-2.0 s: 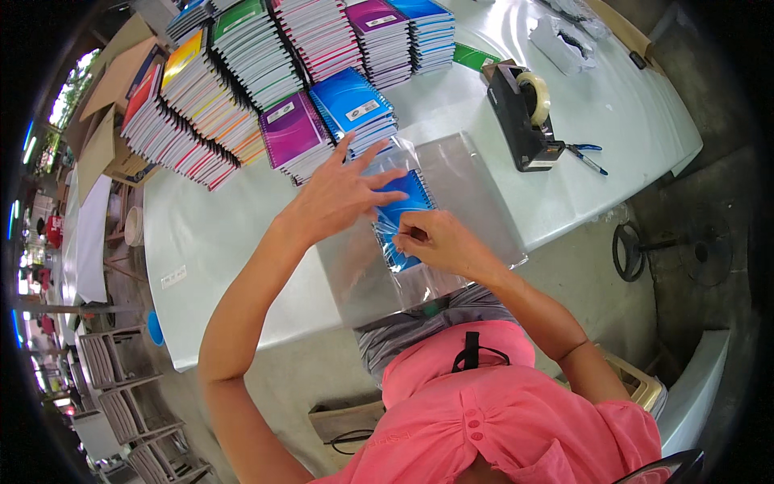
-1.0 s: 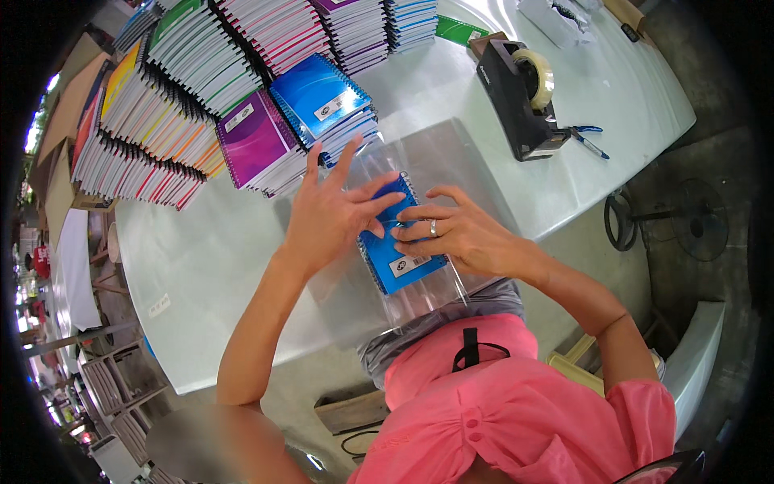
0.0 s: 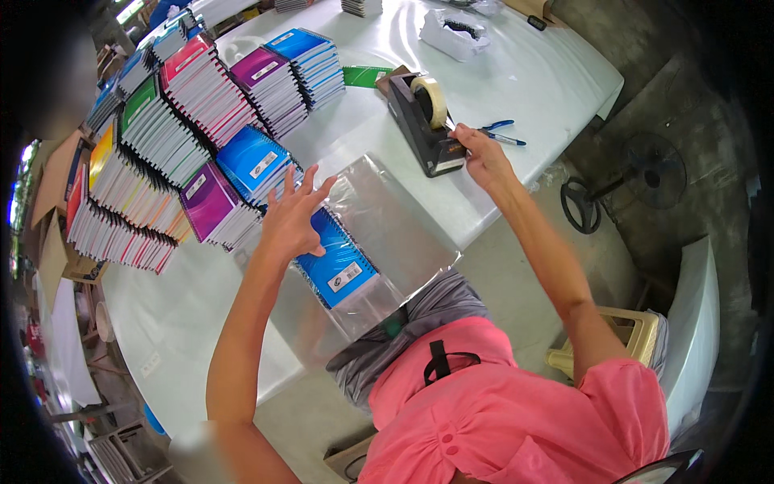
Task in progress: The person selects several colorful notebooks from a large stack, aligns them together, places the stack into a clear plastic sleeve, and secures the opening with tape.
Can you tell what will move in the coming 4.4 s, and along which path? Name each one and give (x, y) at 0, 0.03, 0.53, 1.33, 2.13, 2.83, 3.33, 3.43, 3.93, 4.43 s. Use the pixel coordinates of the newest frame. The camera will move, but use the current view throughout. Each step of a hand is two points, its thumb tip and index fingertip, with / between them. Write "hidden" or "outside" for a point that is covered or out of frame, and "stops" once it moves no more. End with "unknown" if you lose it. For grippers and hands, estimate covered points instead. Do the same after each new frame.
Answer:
plastic-wrapped notebook bundle: (331, 258) (332, 258) (332, 256) (330, 263) (330, 257) (320, 257) (320, 257) (320, 257) (320, 257) (309, 248)
left hand: (314, 256)/(333, 179) (314, 257)/(334, 179) (311, 258)/(333, 178) (324, 247)/(330, 175) (266, 221)/(255, 191) (326, 301)/(251, 246) (278, 320)/(222, 285) (328, 306)/(275, 276) (319, 297)/(277, 272) (322, 296)/(294, 265)
right hand: (458, 131)/(454, 129) (462, 132)/(457, 130) (467, 156)/(463, 157) (332, 265)/(342, 247) (339, 242)/(353, 227) (372, 277)/(344, 207) (403, 242)/(367, 194) (379, 283)/(333, 218) (376, 261)/(345, 191) (363, 276)/(333, 240)

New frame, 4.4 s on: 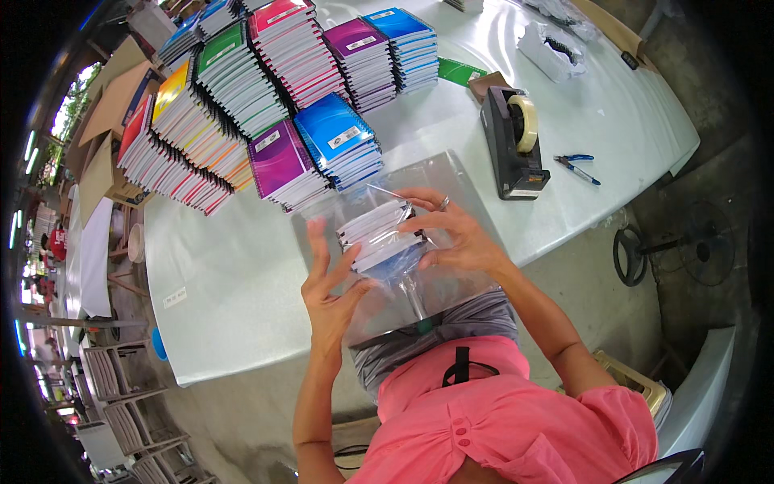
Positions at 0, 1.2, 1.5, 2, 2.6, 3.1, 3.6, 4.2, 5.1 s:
plastic-wrapped notebook bundle: (382, 238) (383, 239) (386, 241) (389, 251) (399, 250) (401, 252) (400, 257) (400, 245) (385, 234)
left hand: (374, 282)/(355, 245) (373, 236)/(370, 201) (372, 243)/(380, 213) (374, 277)/(384, 230) (376, 278)/(395, 237) (383, 278)/(404, 238) (383, 280)/(402, 240) (414, 258)/(401, 197) (386, 295)/(320, 212)
right hand: (421, 275)/(402, 232) (394, 229)/(393, 209) (398, 237)/(385, 220) (416, 259)/(398, 243) (533, 161)/(531, 167) (526, 212)/(528, 217) (416, 276)/(419, 294) (409, 268)/(417, 276) (410, 269)/(399, 198)

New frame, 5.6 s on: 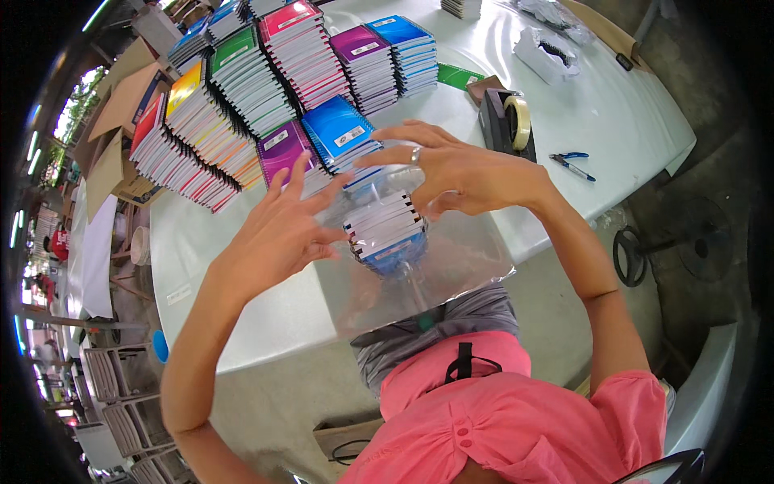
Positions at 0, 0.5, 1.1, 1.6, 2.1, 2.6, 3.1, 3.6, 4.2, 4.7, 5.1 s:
plastic-wrapped notebook bundle: (386, 230) (386, 230) (381, 229) (383, 231) (384, 234) (382, 233) (394, 235) (391, 238) (385, 237) (393, 233) (387, 266)
left hand: (330, 262)/(347, 236) (323, 275)/(309, 242) (372, 262)/(372, 236) (370, 222)/(359, 188) (375, 232)/(379, 214) (372, 271)/(378, 214) (372, 268)/(383, 217) (371, 267)/(380, 217) (379, 267)/(385, 217) (399, 237)/(394, 191) (390, 300)/(426, 248)
right hand: (433, 218)/(419, 209) (446, 231)/(435, 203) (408, 255)/(397, 232) (394, 221)/(390, 197) (396, 231)/(384, 213) (426, 251)/(406, 215) (531, 154)/(532, 160) (532, 197)/(537, 201) (401, 258)/(411, 272) (408, 257)/(417, 267) (420, 237)/(407, 252)

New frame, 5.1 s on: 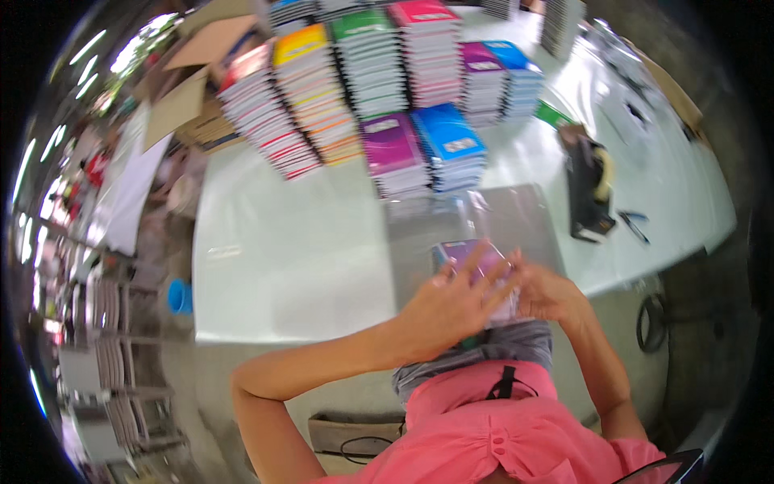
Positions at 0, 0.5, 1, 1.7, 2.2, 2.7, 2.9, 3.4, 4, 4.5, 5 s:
plastic-wrapped notebook bundle: (476, 278) (275, 241) (217, 187) (210, 175) stops
purple spiral notebook: (480, 57) (480, 57) (480, 57) (480, 57) (498, 39) (411, 162) (377, 178) (443, 235) (357, 205) hidden hidden
blue spiral notebook: (449, 131) (449, 131) (449, 131) (449, 131) (449, 131) (449, 131) (439, 132) (407, 217) (346, 231) (392, 249) (393, 167)
purple spiral notebook: (391, 144) (391, 144) (391, 144) (391, 144) (391, 144) (391, 144) (391, 144) (391, 144) (391, 144) (403, 215) (413, 145)
left hand: (465, 312)/(518, 270) (281, 279)/(286, 250) (213, 210)/(222, 187) (221, 197)/(213, 170) (405, 163)/(385, 131) (400, 161)/(407, 155) (364, 176)/(372, 165) (346, 196)/(398, 185) (323, 224)/(334, 214) (378, 200)/(396, 192) (378, 114)/(402, 115)
right hand: (504, 258)/(487, 269) (286, 244)/(291, 246) (448, 302)/(442, 295) (511, 85)/(502, 66) (514, 48)/(510, 39) (468, 130)/(479, 117) (443, 149)/(465, 135) (387, 201)/(371, 202) (401, 157)/(383, 146) (398, 140)/(375, 137) (453, 2)/outside

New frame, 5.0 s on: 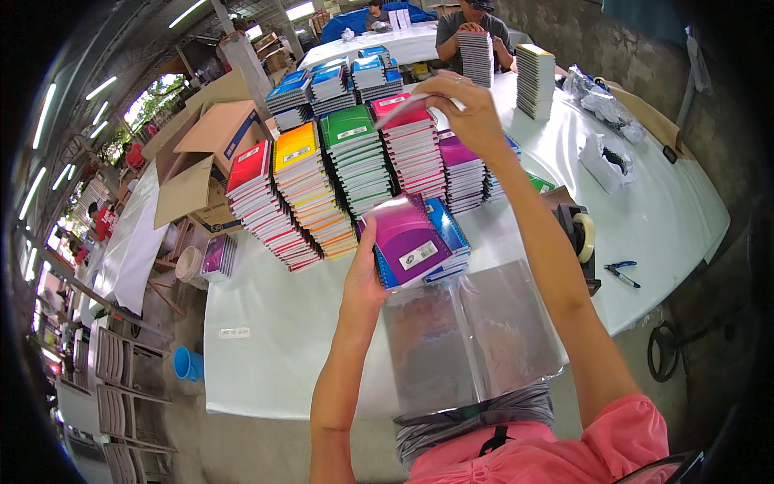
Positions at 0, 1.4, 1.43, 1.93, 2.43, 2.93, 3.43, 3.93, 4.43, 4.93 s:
purple spiral notebook: (405, 240) (369, 273) (369, 273) (339, 291) (368, 303) (397, 315) (396, 323) hidden hidden hidden
pink spiral notebook: (402, 109) (335, 293) (335, 293) hidden hidden hidden hidden hidden hidden hidden
green spiral notebook: (348, 127) (334, 257) (333, 258) (314, 316) (331, 328) hidden hidden hidden hidden hidden
yellow spiral notebook: (296, 146) (294, 151) (293, 149) (297, 276) (321, 291) (336, 280) (347, 282) (358, 285) (362, 273) (368, 272)
red spiral notebook: (249, 167) (249, 167) (249, 167) (249, 164) (340, 274) (358, 314) (366, 331) (415, 314) (427, 303) (430, 305)
purple spiral notebook: (385, 241) (385, 241) (385, 241) (385, 241) (385, 241) (380, 242) (362, 284) (390, 323) (397, 310) (402, 311)
blue spiral notebook: (447, 227) (447, 227) (447, 227) (447, 227) (447, 227) (447, 227) (439, 226) (434, 226) (436, 222) (432, 212)
left hand: (371, 217)/(392, 214) (291, 244)/(315, 236) (288, 246)/(314, 237) (266, 269)/(284, 256) (289, 275)/(308, 258) (334, 300)/(345, 285) (326, 313)/(340, 299) (350, 312)/(366, 295) (357, 295)/(368, 280) (359, 298)/(371, 283)
right hand: (429, 101)/(419, 92) (299, 140)/(295, 145) (298, 137)/(292, 140) (253, 188)/(247, 182) (322, 230)/(302, 237) (394, 243)/(375, 225) (392, 239)/(372, 233) (435, 230)/(455, 212) (443, 214)/(458, 204) (453, 224)/(440, 213)

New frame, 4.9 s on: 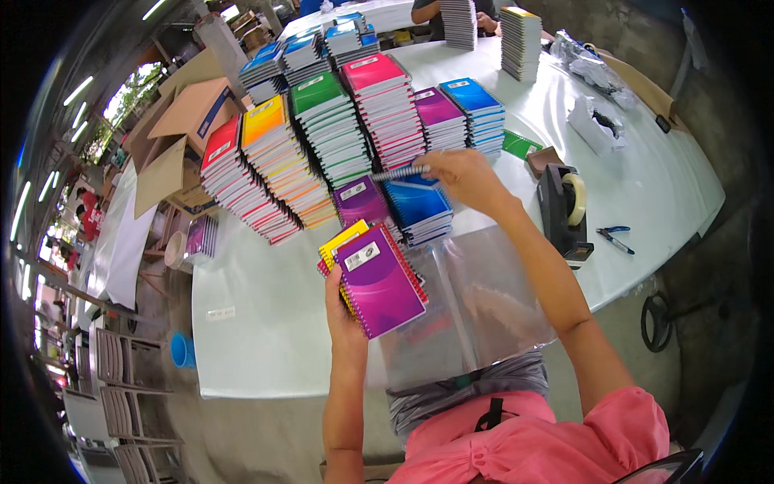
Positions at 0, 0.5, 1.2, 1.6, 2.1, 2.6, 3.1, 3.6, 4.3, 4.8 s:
yellow spiral notebook: (342, 242) (373, 241) (349, 251) (359, 245) (371, 236) hidden hidden hidden hidden hidden
purple spiral notebook: (380, 281) (381, 319) (367, 333) (377, 328) (390, 321) hidden hidden hidden hidden hidden
blue spiral notebook: (405, 175) (414, 286) (389, 289) (400, 282) (414, 272) (468, 322) hidden hidden hidden hidden
blue spiral notebook: (409, 183) (453, 181) (484, 184) (416, 199) stops
blue spiral notebook: (470, 94) (470, 94) (470, 94) (470, 94) (476, 81) (429, 294) (458, 330) (461, 330) (458, 330) (457, 294)
left hand: (333, 270)/(346, 253) (360, 272)/(379, 256) (332, 284)/(356, 268) unknown
right hand: (428, 186)/(414, 176) (440, 240)/(408, 225) (480, 174)/(490, 159) (443, 137)/(452, 121) (496, 104)/(489, 98) (456, 294)/(465, 245) (454, 354)/(469, 272) (458, 348)/(472, 274) (461, 343)/(471, 282) (461, 296)/(480, 290)

